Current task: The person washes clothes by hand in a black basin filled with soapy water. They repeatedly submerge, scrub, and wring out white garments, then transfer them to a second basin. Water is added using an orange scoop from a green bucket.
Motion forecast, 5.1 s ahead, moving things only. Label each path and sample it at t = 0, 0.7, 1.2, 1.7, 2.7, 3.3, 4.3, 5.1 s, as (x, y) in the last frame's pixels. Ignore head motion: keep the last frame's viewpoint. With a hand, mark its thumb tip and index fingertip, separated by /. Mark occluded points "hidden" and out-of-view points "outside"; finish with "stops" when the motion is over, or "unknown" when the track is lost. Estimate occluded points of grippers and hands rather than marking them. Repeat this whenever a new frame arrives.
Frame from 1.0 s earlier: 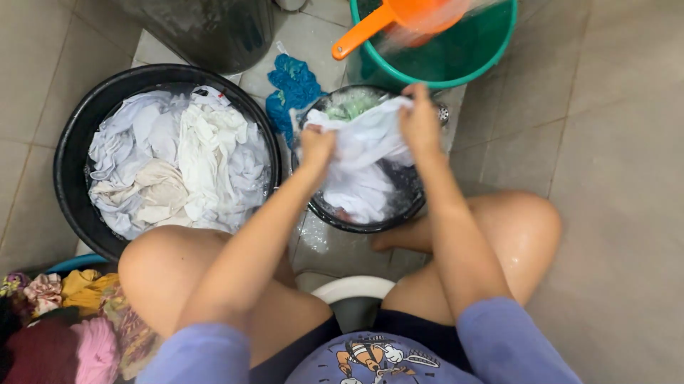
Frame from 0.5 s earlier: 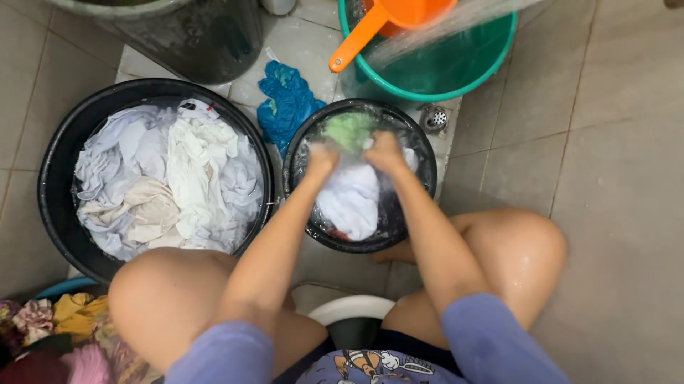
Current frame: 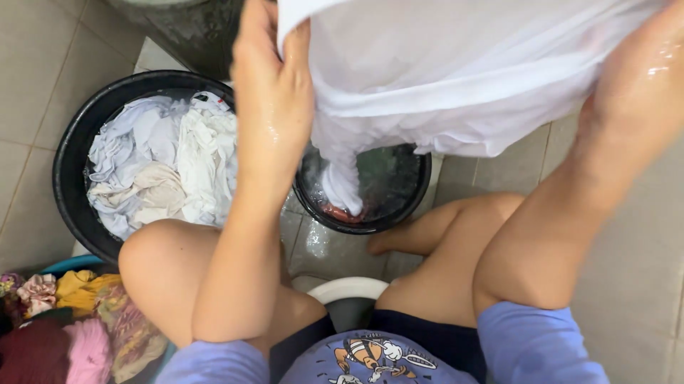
white garment: (449, 75) (357, 179) (441, 81) (415, 106) (492, 95) (348, 160) (429, 111) (376, 117)
left hand: (300, 34)/(297, 30) (346, 177)/(342, 174) (296, 49)/(299, 50) (331, 66)/(323, 58) (375, 66)/(378, 67) (364, 183)/(352, 158) (437, 78)/(431, 54) (335, 77)/(380, 67)
right hand: (588, 26)/(588, 11) (369, 150)/(375, 147) unknown

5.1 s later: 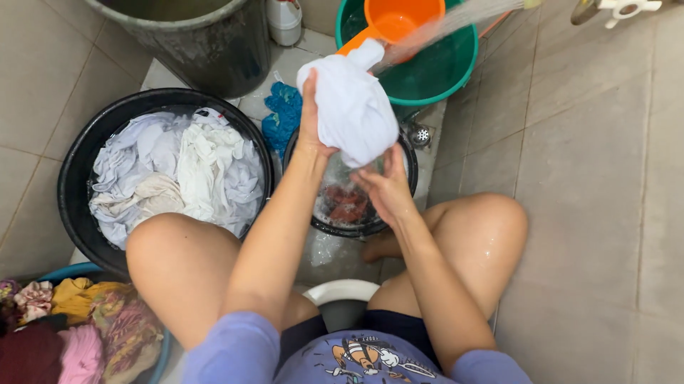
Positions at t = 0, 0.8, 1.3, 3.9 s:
white garment: (353, 109) (366, 140) (358, 198) (206, 129)
left hand: (313, 75)/(354, 66) (378, 100)/(385, 108) (384, 156)/(387, 166) unknown
right hand: (371, 157)/(379, 132) (363, 136)/(377, 131) (350, 220)/(349, 210) (258, 85)/(235, 51)

